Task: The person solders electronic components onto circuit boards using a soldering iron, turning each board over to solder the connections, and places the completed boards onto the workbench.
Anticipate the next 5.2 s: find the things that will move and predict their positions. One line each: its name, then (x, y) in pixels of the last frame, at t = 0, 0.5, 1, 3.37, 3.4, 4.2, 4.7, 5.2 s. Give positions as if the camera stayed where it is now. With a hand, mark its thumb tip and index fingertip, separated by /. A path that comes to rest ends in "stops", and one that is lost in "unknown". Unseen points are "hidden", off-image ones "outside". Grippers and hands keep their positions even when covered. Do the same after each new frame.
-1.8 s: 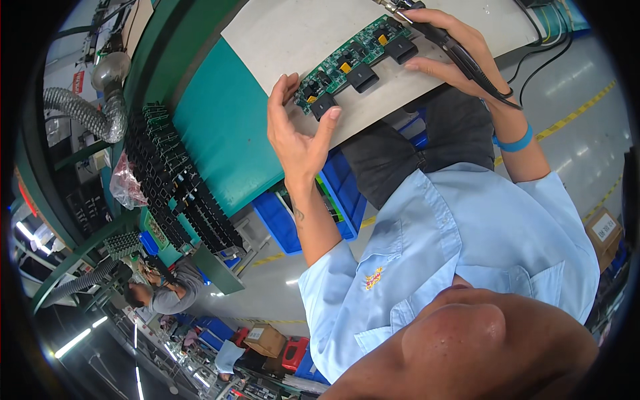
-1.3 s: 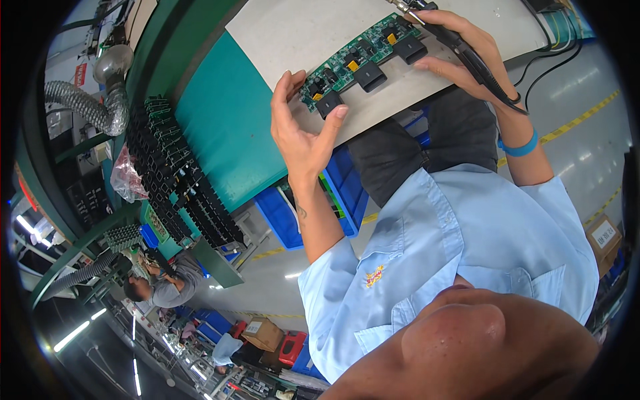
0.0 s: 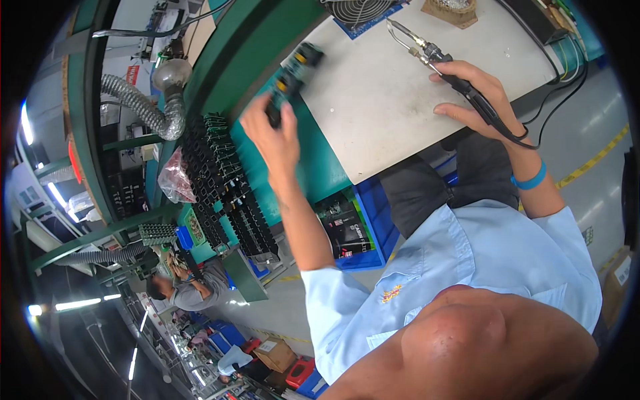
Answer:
black soldering iron: (455, 80) (455, 81) (482, 71) (454, 89) (452, 94) (440, 92) (450, 88) (456, 81)
green circuit board with black connectors: hidden hidden hidden hidden hidden (296, 199) (272, 115) (239, 103)
green circuit board with black connectors: hidden hidden hidden hidden hidden (295, 199) (269, 120) (224, 119)
stacked pair of green circuit boards: hidden hidden hidden hidden hidden (272, 215) (256, 115) (293, 116)
left hand: (291, 105)/(265, 91) (290, 117)/(271, 106) (389, 231)/(381, 232) (345, 175)/(336, 179) (347, 177)/(337, 182) (299, 235)/(272, 241) (284, 135)/(266, 135) (248, 140)/(229, 151)
right hand: (443, 110)/(437, 67) (444, 103)/(434, 71) (454, 70)/(443, 51) (430, 77)/(423, 64) (427, 80)/(421, 68) (418, 97)/(411, 72) (433, 93)/(428, 73) (432, 87)/(428, 59)

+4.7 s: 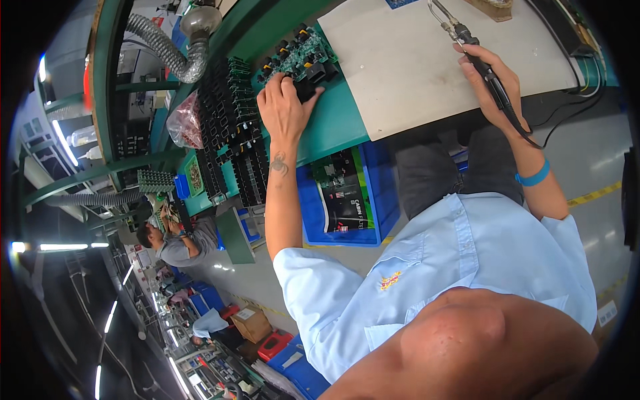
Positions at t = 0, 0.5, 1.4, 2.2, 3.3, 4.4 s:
black soldering iron: (482, 68) (489, 61) (479, 60) (472, 43) (502, 95) (508, 93)
green circuit board with black connectors: (303, 64) (276, 41) (410, 33) (423, 44) (433, 104) (433, 98)
green circuit board with black connectors: (300, 66) (260, 49) (369, 49) (298, 78) (306, 75) (306, 75)
stacked pair of green circuit boards: (290, 56) (328, 62) stops
left hand: (310, 86)/(293, 82) (277, 78)/(255, 85) (400, 64)/(364, 70) (297, 77)/(278, 73) (389, 119)/(378, 114) (402, 121)/(386, 98)
right hand: (465, 69)/(464, 50) (466, 62)/(467, 36) (428, 50)/(458, 15) (451, 47)/(451, 7) (475, 125)/(484, 77) (466, 137)/(496, 78)

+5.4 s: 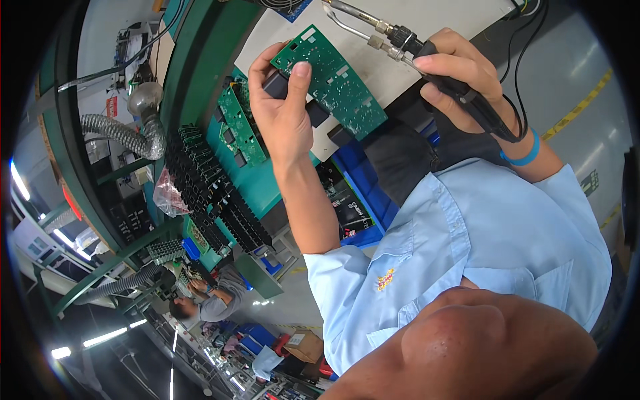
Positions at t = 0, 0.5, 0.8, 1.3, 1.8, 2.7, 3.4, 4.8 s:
black soldering iron: (432, 66) (413, 82) (413, 81) (413, 79) (461, 24) (402, 64) (413, 59) (415, 54)
green circuit board with black connectors: (328, 84) (333, 86) (333, 86) (333, 85) (330, 85) (327, 85) (306, 86) (348, 109)
left hand: (306, 67)/(281, 49) (308, 58)/(285, 43) (309, 59)/(287, 45) (309, 58)/(288, 45) (297, 58)/(282, 48) (290, 76)/(272, 70) (269, 101)/(244, 92) (322, 126)/(300, 116)
right hand: (424, 88)/(420, 60) (406, 99)/(390, 86) unknown

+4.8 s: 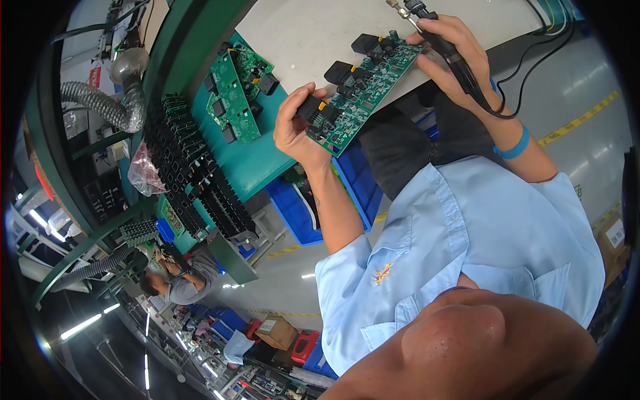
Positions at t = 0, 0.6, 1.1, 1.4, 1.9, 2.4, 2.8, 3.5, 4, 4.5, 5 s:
black soldering iron: (442, 46) (450, 38) (435, 31) (435, 28) (433, 35) (460, 11) (463, 6) (458, 16) (455, 6) (443, 16) (428, 26)
green circuit board with black connectors: (362, 90) (354, 91) (363, 89) (369, 86) (382, 81) (368, 71) (222, 17) outside outside stops
green circuit board with black connectors: (232, 97) (232, 97) (232, 97) (232, 97) (232, 97) (232, 97) (232, 97) (236, 78) (300, 49) (388, 34) (378, 54)
left hand: (328, 104)/(306, 90) (345, 104)/(327, 84) (345, 99)/(334, 73) (342, 109)/(334, 81) (329, 128)/(327, 88) (327, 135)/(318, 104) (216, 28)/(204, 25) (255, 95)/(222, 100) (308, 84)/(257, 55) (362, 79)/(363, 57) (336, 89)/(322, 75)
right hand: (423, 55)/(419, 24) (426, 46)/(423, 10) (417, 41)/(411, 9) (413, 40)/(407, 7) (407, 37)/(405, 2) (423, 10)/outside (438, 6)/outside (434, 12)/outside (431, 8)/outside (416, 36)/outside (420, 45)/(408, 2)

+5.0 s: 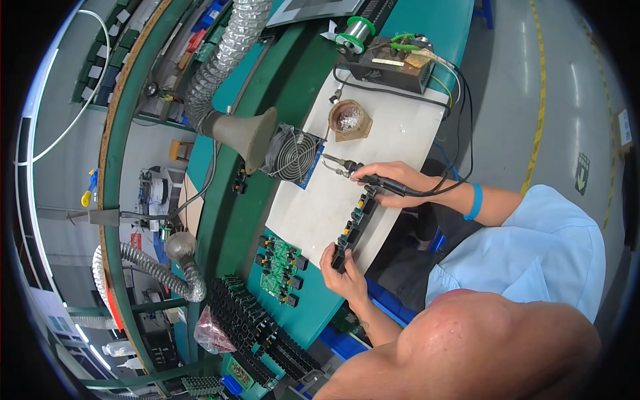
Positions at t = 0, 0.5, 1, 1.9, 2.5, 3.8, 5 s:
black soldering iron: (378, 181) (379, 179) (383, 172) (409, 174) (417, 161) (411, 167) (406, 199)
left hand: (346, 249)/(334, 244) (346, 247)/(331, 244) (355, 245)/(338, 241) (353, 243)/(331, 240) (355, 242)/(327, 238) (344, 246)/(329, 228) (326, 228)/(326, 228)
right hand: (381, 196)/(358, 176) (378, 211)/(357, 178) (384, 204)/(365, 168) (388, 197)/(373, 171) (397, 197)/(387, 154) (389, 201)/(380, 159) (396, 210)/(379, 186)

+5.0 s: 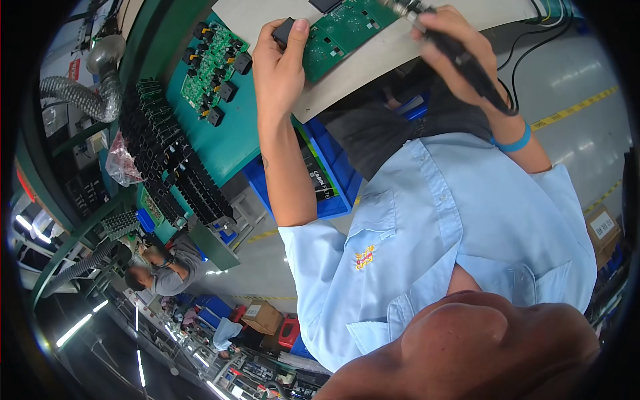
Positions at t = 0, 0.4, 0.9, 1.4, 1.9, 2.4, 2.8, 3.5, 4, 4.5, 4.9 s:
black soldering iron: (448, 48) (419, 67) (417, 70) (429, 76) (425, 80) (476, 23) (462, 3) (438, 2) (439, 0) (444, 0) outside
green circuit board with black connectors: (342, 30) (353, 23) (353, 22) (354, 21) (352, 23) (347, 21) (352, 18) (363, 26) (362, 32) stops
right hand: (422, 50)/(423, 7) (408, 76)/(395, 59) (407, 76)/(392, 61) (419, 82)/(405, 67) (422, 88)/(405, 74) (453, 22)/outside outside (414, 8)/outside (417, 11)/outside (419, 17)/outside (419, 15)/outside

